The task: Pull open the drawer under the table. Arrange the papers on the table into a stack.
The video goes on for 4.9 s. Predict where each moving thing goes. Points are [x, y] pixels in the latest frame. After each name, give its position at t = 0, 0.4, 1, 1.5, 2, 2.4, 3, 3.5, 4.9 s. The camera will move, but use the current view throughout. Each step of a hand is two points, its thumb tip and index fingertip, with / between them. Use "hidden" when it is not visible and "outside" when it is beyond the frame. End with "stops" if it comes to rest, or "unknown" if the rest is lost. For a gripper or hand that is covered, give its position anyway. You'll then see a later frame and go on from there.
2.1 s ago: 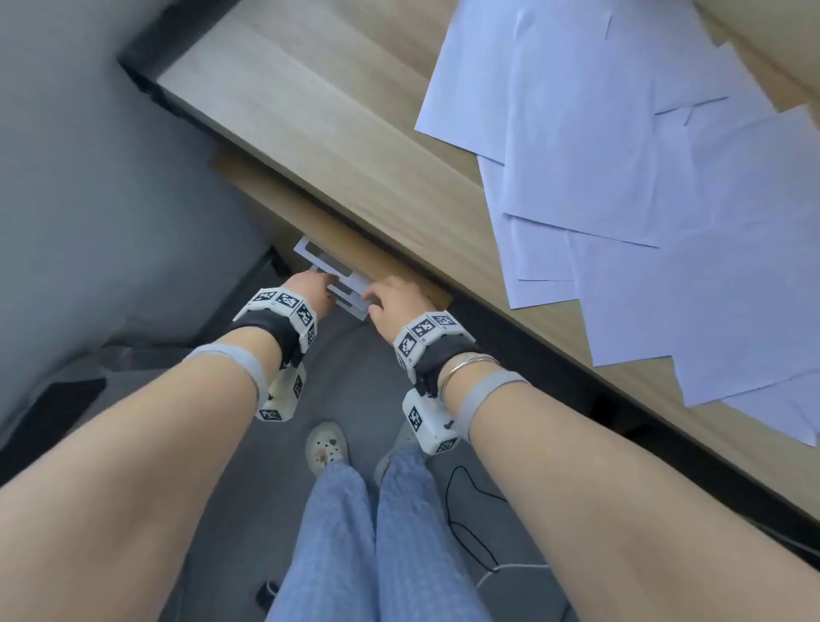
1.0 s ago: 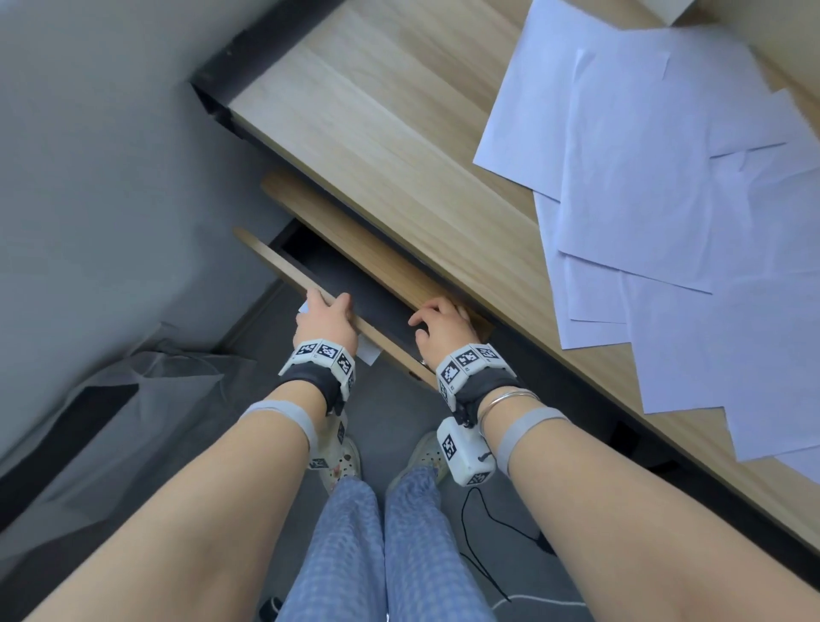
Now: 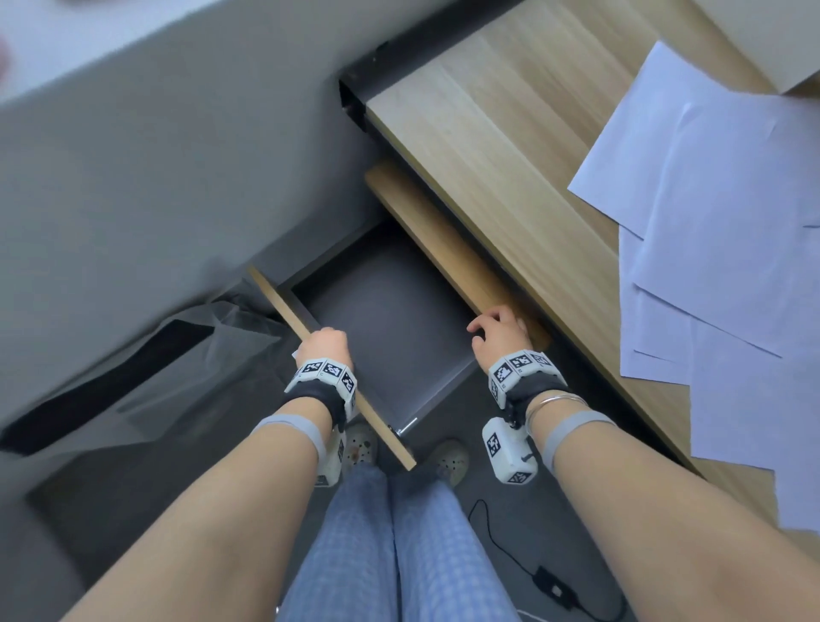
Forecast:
gray drawer with wooden front: [374, 327] [350, 351] [348, 352] [412, 412] [412, 412] hidden hidden hidden hidden
stack of white papers: [728, 224] [728, 224] [728, 224] [728, 224] [728, 224] [734, 238] [749, 279] [766, 308] [770, 271]
left hand: [328, 361]/[335, 354] [288, 392]/[293, 380] [293, 394]/[293, 382] [419, 259]/[424, 254] [628, 219]/[628, 187] [678, 252]/[672, 218] [709, 228]/[707, 190] [750, 239]/[759, 205] [758, 250]/[757, 226]
right hand: [484, 336]/[471, 333] [483, 336]/[470, 334] [482, 339]/[469, 333] [573, 276]/[537, 277] [772, 319]/[759, 282] [799, 345]/outside outside outside outside

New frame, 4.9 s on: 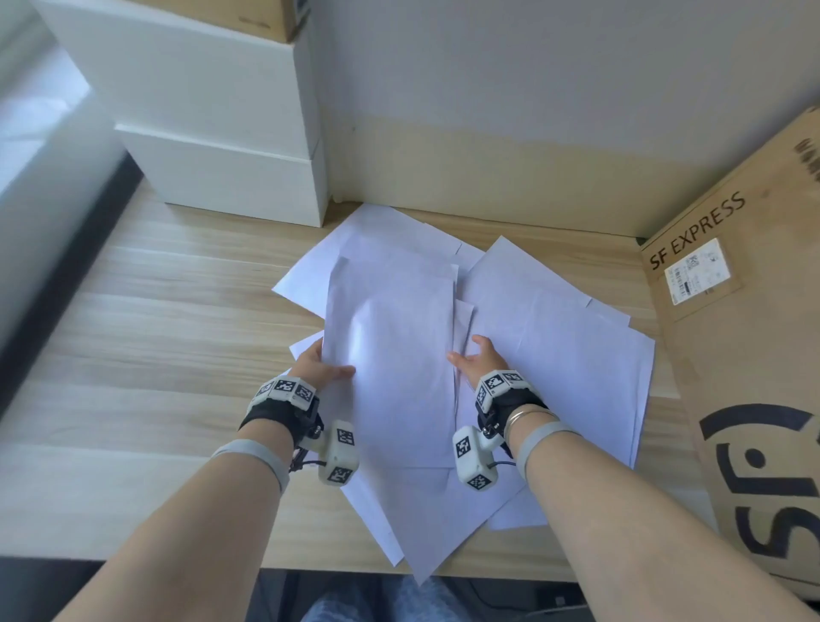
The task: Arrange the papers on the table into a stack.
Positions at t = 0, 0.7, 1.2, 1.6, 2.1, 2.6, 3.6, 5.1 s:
stack of white papers: [391, 359] [383, 363] [369, 365] [373, 375] [383, 374] [403, 344] [433, 166] [420, 268]
left hand: [353, 376]/[349, 350] [349, 366]/[347, 350] [320, 396]/[313, 379] [327, 385]/[324, 365] [295, 314]/[287, 305] [317, 397]/[322, 377] [365, 243]/[363, 222] [389, 289]/[380, 261]
right hand: [445, 354]/[472, 341] [437, 366]/[450, 366] [438, 356]/[448, 356] [433, 371]/[446, 338] [452, 375]/[449, 355] [467, 351]/[467, 341] [493, 240]/[505, 247] [453, 277]/[470, 257]

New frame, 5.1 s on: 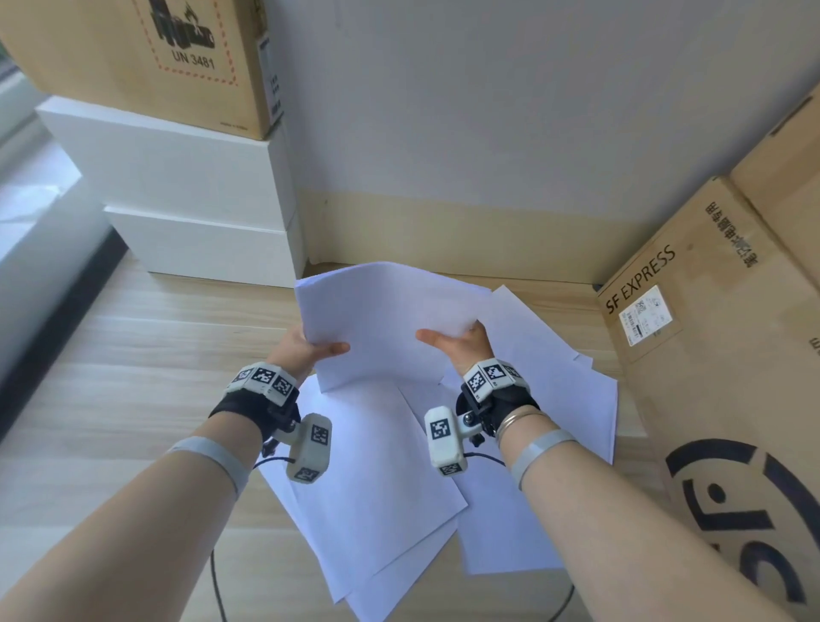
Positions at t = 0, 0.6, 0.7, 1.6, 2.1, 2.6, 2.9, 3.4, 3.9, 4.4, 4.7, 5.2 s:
stack of white papers: [387, 327] [384, 325] [386, 331] [289, 398] [282, 414] [301, 408] [320, 400] [314, 403] [354, 408] [377, 408] [379, 408] [388, 405]
white paper sheet: [372, 475] [372, 475] [372, 475] [338, 508] [333, 490] [358, 419] [364, 404] [367, 415] hidden hidden hidden hidden
bunch of white paper sheets: [545, 404] [545, 404] [545, 404] [545, 404] [545, 404] [545, 404] [545, 404] [545, 404] [517, 414] [507, 435] [499, 438] [489, 441]
left hand: [356, 350]/[348, 322] [341, 345]/[342, 338] [345, 353]/[341, 346] [241, 415]/[236, 413] [237, 434]/[231, 435] [259, 425]/[246, 426] [279, 416]/[274, 407] [275, 425]/[279, 404] [314, 419]/[316, 401] [338, 419]/[351, 408] [340, 417]/[347, 403] [350, 410]/[358, 390]
right hand: [416, 334]/[431, 316] [415, 355]/[427, 351] [413, 361]/[427, 359] [388, 426]/[389, 402] [385, 434]/[402, 387] [422, 384]/[425, 387] [401, 382]/[399, 387] [395, 379]/[388, 381] [484, 435]/[497, 409] [536, 450]/[591, 431] [545, 451]/[583, 440] [523, 456]/[545, 451]

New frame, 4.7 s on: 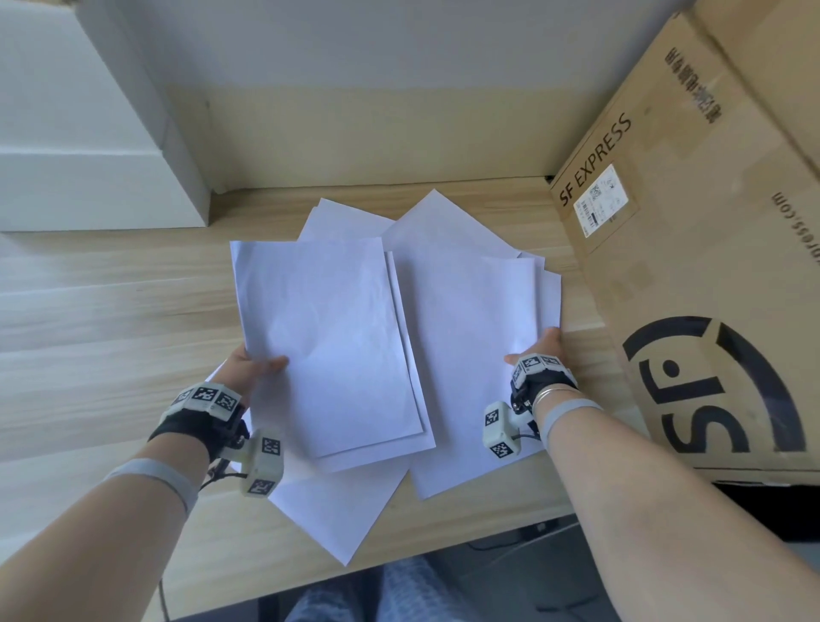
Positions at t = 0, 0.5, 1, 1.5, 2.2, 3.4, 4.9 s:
stack of white papers: [327, 346] [337, 342] [342, 334] [337, 331] [310, 337] [306, 361] [300, 361]
bunch of white paper sheets: [464, 353] [456, 356] [469, 336] [450, 307] [467, 305] [469, 335] [402, 357]
left hand: [285, 363]/[289, 348] [295, 354]/[299, 331] [302, 347]/[304, 325] [297, 343]/[299, 322] [266, 352]/[267, 339] [260, 375]/[261, 357] [280, 358]/[277, 344]
right hand: [508, 358]/[544, 340] [487, 368]/[508, 358] [510, 345]/[524, 342] [463, 340]/[487, 322] [520, 326]/[524, 311] [531, 336]/[533, 327] [467, 344]/[467, 335]

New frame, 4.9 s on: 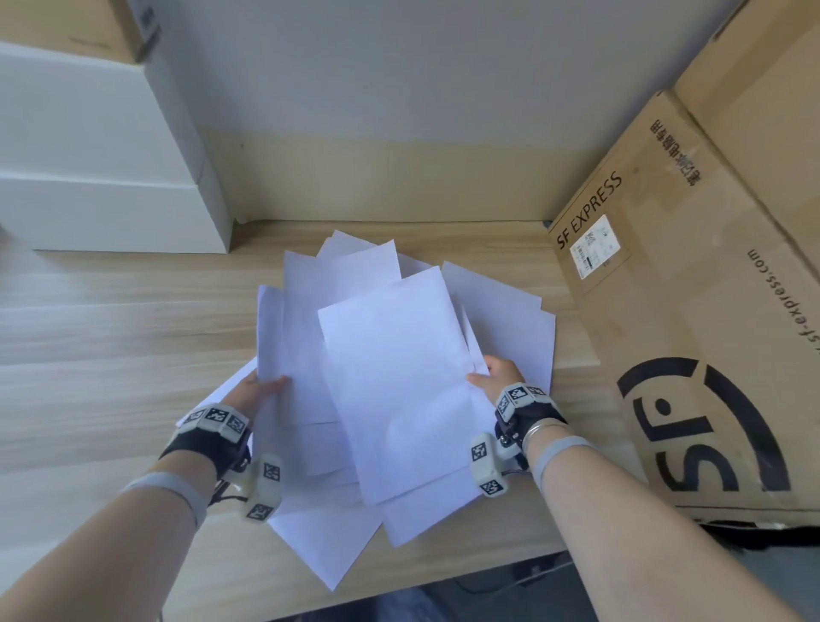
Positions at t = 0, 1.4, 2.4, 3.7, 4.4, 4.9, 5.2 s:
stack of white papers: [307, 385] [299, 386] [331, 395] [357, 378] [364, 212] [353, 261] [351, 257]
bunch of white paper sheets: [407, 385] [389, 357] [381, 324] hidden hidden hidden hidden
left hand: [289, 382]/[286, 367] [306, 389]/[289, 370] [303, 382]/[296, 366] [317, 381]/[304, 378] [311, 276]/[307, 272] [280, 157]/[273, 161] [266, 154]/[267, 160]
right hand: [469, 375]/[469, 366] [454, 352]/[452, 340] [455, 312]/[465, 303] [418, 375]/[431, 387] [435, 265]/[433, 257] [401, 254]/[408, 234] [391, 266]/[400, 246]

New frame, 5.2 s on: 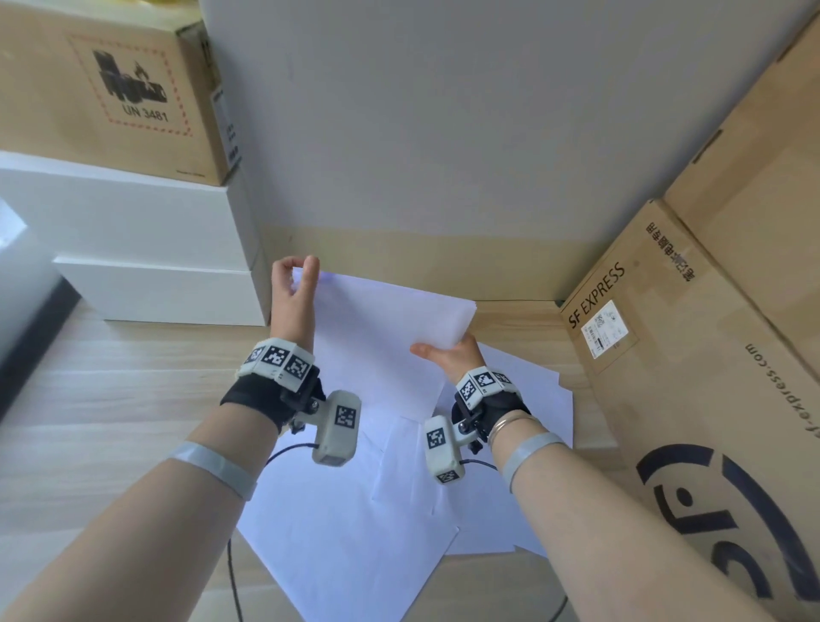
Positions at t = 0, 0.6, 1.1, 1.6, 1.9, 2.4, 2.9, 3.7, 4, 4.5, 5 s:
stack of white papers: [378, 340] [384, 351] [387, 338] [325, 388] [278, 424] [263, 448] [294, 436] [369, 424] stops
white paper sheet: [348, 519] [348, 519] [348, 519] [348, 519] [348, 519] [317, 580] [377, 475] [464, 470] [479, 459] [472, 455] [465, 463]
left hand: [315, 259]/[314, 262] [350, 372]/[344, 362] [358, 362]/[344, 363] [286, 411]/[282, 410] [234, 456]/[229, 454] [220, 485]/[213, 482] [251, 466]/[246, 460] [332, 444]/[330, 436] [335, 438]/[329, 429] [336, 440]/[332, 437] [336, 440]/[331, 439]
right hand: [412, 347]/[421, 329] [410, 375]/[426, 367] [418, 374]/[424, 379] [401, 387]/[392, 401] [369, 454]/[359, 426] [360, 470]/[345, 414] [401, 420]/[416, 406] [542, 454]/[556, 446] [541, 451]/[565, 428] [493, 442]/[537, 402] [490, 435]/[520, 435]

